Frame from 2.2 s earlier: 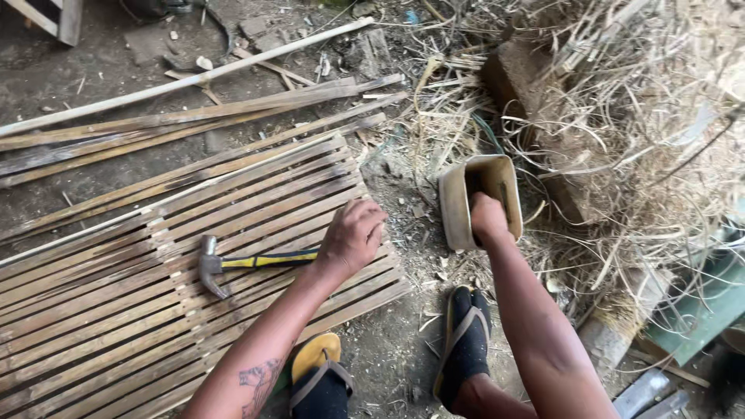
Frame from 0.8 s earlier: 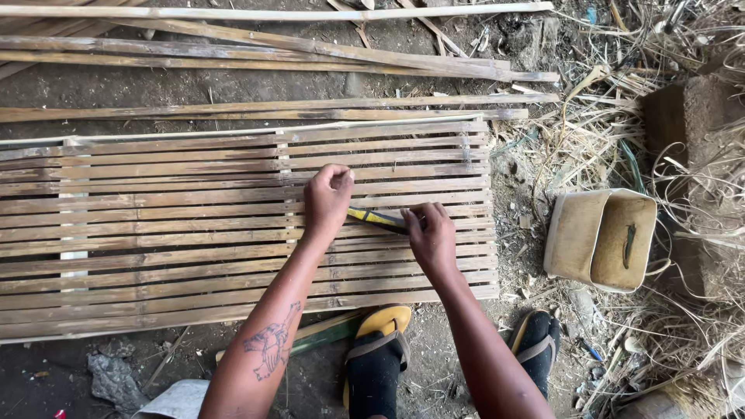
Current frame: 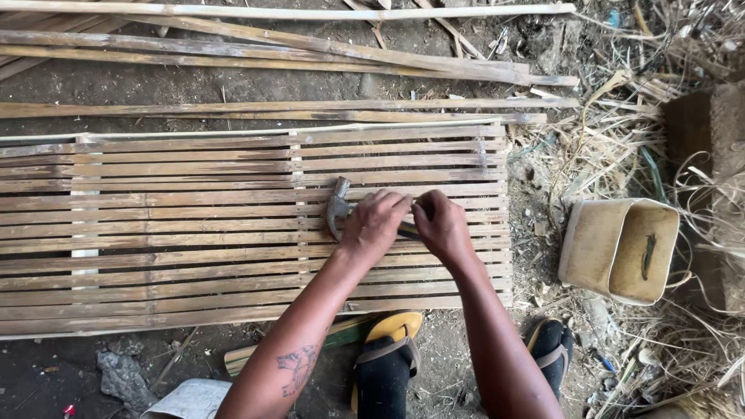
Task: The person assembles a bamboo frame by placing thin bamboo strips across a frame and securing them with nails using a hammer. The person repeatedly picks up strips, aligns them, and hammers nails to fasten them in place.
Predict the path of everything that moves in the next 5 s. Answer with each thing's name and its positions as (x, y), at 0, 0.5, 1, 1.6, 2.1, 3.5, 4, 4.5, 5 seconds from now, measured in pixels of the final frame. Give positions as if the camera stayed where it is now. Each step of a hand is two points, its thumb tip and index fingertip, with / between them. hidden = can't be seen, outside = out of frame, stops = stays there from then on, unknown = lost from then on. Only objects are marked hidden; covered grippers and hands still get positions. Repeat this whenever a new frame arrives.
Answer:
claw hammer with yellow and black handle: (404, 229) (402, 231) (588, 163) (569, 150) (573, 152) (601, 139) (657, 145) (680, 270) (725, 306)
left hand: (398, 206)/(406, 203) (386, 188)/(380, 198) (502, 112)/(505, 105) (508, 129)/(510, 127) (489, 124)/(501, 123) (483, 138)/(479, 136) (482, 136)/(481, 135) (602, 211)/(610, 212) (619, 256)/(614, 260)
right hand: (416, 206)/(421, 207) (428, 251)/(436, 239) (538, 217)/(533, 224) (529, 212)/(525, 224) (530, 204)/(529, 217) (553, 209)/(549, 217) (569, 209)/(553, 207) (607, 305)/(586, 313) (635, 328)/(606, 324)

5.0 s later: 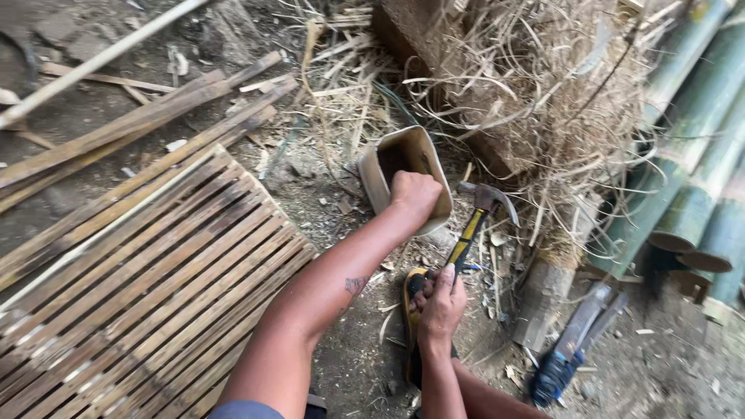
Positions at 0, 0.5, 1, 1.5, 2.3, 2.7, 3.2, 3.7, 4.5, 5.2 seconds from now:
claw hammer with yellow and black handle: (466, 242) (264, 248) outside outside outside outside (56, 357) (325, 360) (333, 361) (333, 361)
left hand: (425, 193)/(426, 198) (202, 261)/(204, 257) outside outside outside outside outside (167, 367)/(146, 347) (197, 400)/(197, 378) (260, 347)/(261, 326)
right hand: (451, 269)/(433, 280) (279, 275)/(280, 292) (39, 412)/(98, 397) (31, 417)/(77, 397) outside outside/(44, 417) (117, 364)/(149, 350) (343, 331)/(345, 321) (282, 364)/(282, 352) (325, 312)/(324, 302)

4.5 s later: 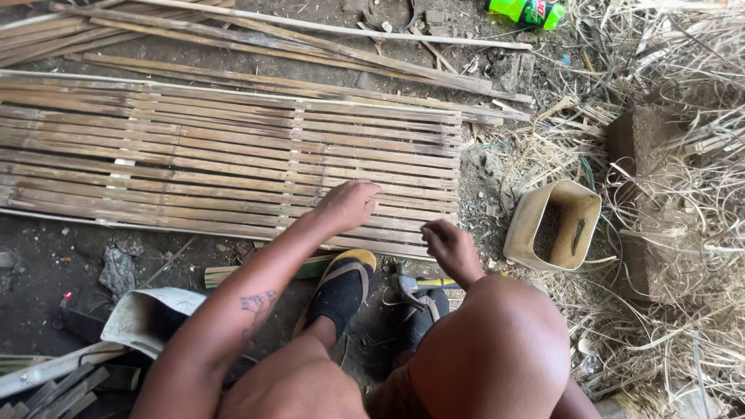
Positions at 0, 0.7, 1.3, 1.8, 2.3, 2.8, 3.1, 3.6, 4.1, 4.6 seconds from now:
slatted bamboo panel: (209, 161) (209, 161) (208, 159) (224, 137) (346, 122) (389, 115) (376, 125) (371, 127) (413, 98) (409, 102)
beige plastic nail container: (553, 226) (553, 226) (553, 226) (553, 226) (553, 226) (553, 226) (553, 226) (553, 226) (553, 226) (555, 200)
left hand: (374, 200)/(380, 193) (420, 212)/(428, 204) (206, 191)/(168, 194) (189, 192)/(207, 202) (344, 183)/(345, 186) (291, 187)/(283, 182) (200, 203)/(199, 218) (173, 220)/(185, 230) (230, 207)/(233, 211) (384, 207)/(387, 215)
right hand: (424, 231)/(423, 230) (476, 226)/(476, 224) (448, 197)/(457, 200) (486, 143)/(489, 167) (527, 103)/(538, 92) (429, 179)/(438, 163) (434, 170)/(430, 177) (432, 165)/(431, 171) (481, 136)/(485, 146) (521, 180)/(564, 170)

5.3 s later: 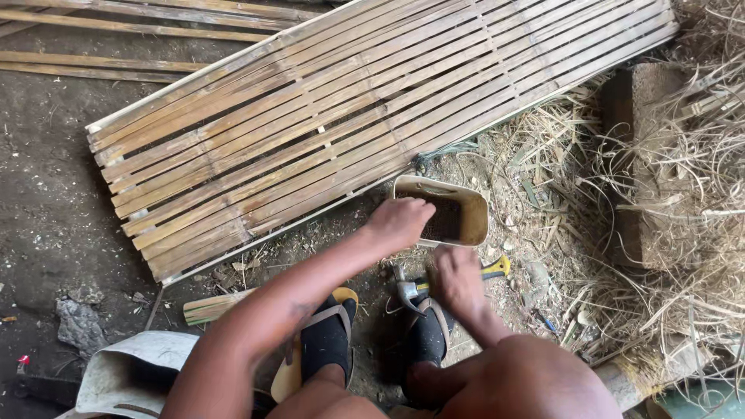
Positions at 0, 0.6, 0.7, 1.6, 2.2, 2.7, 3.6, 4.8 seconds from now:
claw hammer with yellow and black handle: (436, 283) (447, 292) (427, 290) (363, 238) (357, 215) (353, 208) (365, 215) (391, 196)
left hand: (418, 218)/(421, 217) (425, 212)/(423, 215) (420, 211)/(417, 216) (338, 185)/(340, 184) (340, 190)/(342, 187) (338, 190)/(340, 185) (326, 196)/(329, 182) (328, 193)/(327, 191)
right hand: (433, 269)/(438, 249) (429, 299)/(418, 290) (427, 298)/(419, 285) (391, 280)/(394, 270) (383, 256)/(388, 267) (376, 246)/(383, 258) (382, 241)/(389, 257) (393, 255)/(387, 251)

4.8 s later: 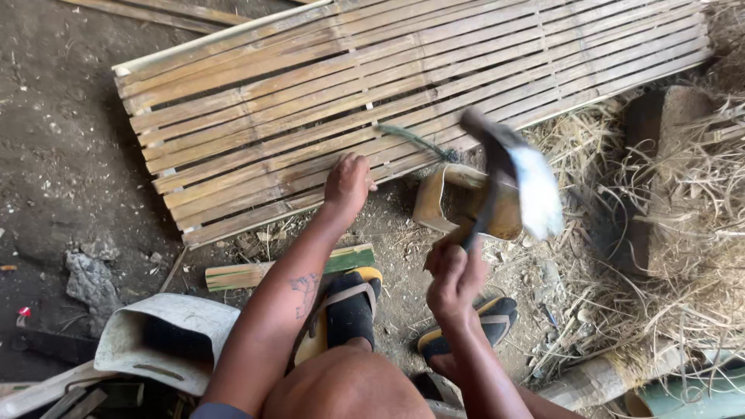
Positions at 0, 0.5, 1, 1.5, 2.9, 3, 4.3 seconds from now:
claw hammer with yellow and black handle: (489, 198) (464, 233) (501, 239) (501, 242) (241, 247) (241, 247) (232, 247)
left hand: (366, 177)/(365, 175) (367, 175)/(362, 178) (458, 195)/(458, 197) (466, 200)/(459, 204) (168, 246)/(165, 243) (173, 241)/(171, 238) (194, 236)/(143, 245)
right hand: (453, 255)/(440, 249) (440, 262)/(429, 252) (481, 270)/(467, 280) (485, 271)/(467, 277) (264, 267)/(281, 263) (260, 268)/(278, 266) (254, 271)/(270, 268)

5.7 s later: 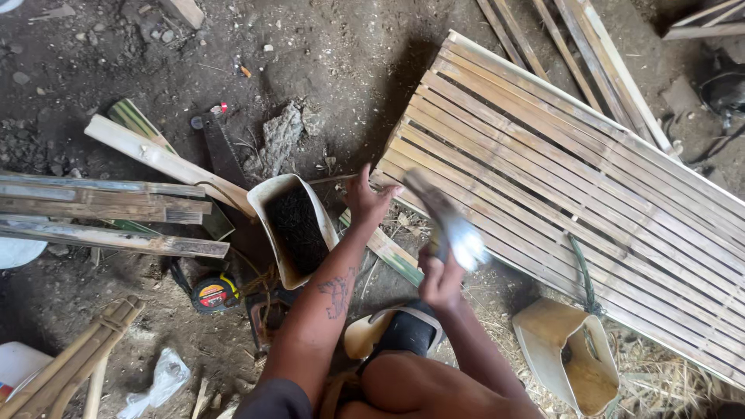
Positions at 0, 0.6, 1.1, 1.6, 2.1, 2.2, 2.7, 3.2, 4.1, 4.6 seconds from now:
claw hammer with yellow and black handle: (442, 233) (420, 215) (539, 326) outside outside outside (706, 395) (691, 227) (670, 184) (655, 206)
beige plastic nail container: (567, 355) (567, 355) (567, 355) (550, 359) (530, 374) (534, 377) (534, 385) stops
left hand: (397, 189)/(367, 164) (396, 187)/(362, 161) (491, 222)/(500, 213) (560, 365)/(555, 364) outside/(542, 418) outside/(550, 418) (546, 416)/outside (627, 149)/(633, 149) (626, 147)/(629, 147) (613, 150)/(618, 148)
right hand: (434, 254)/(426, 242) (423, 237)/(423, 256) (522, 351)/(498, 349) outside outside outside outside/(641, 409) (677, 256)/(649, 270) (657, 212)/(641, 225) (639, 222)/(624, 236)

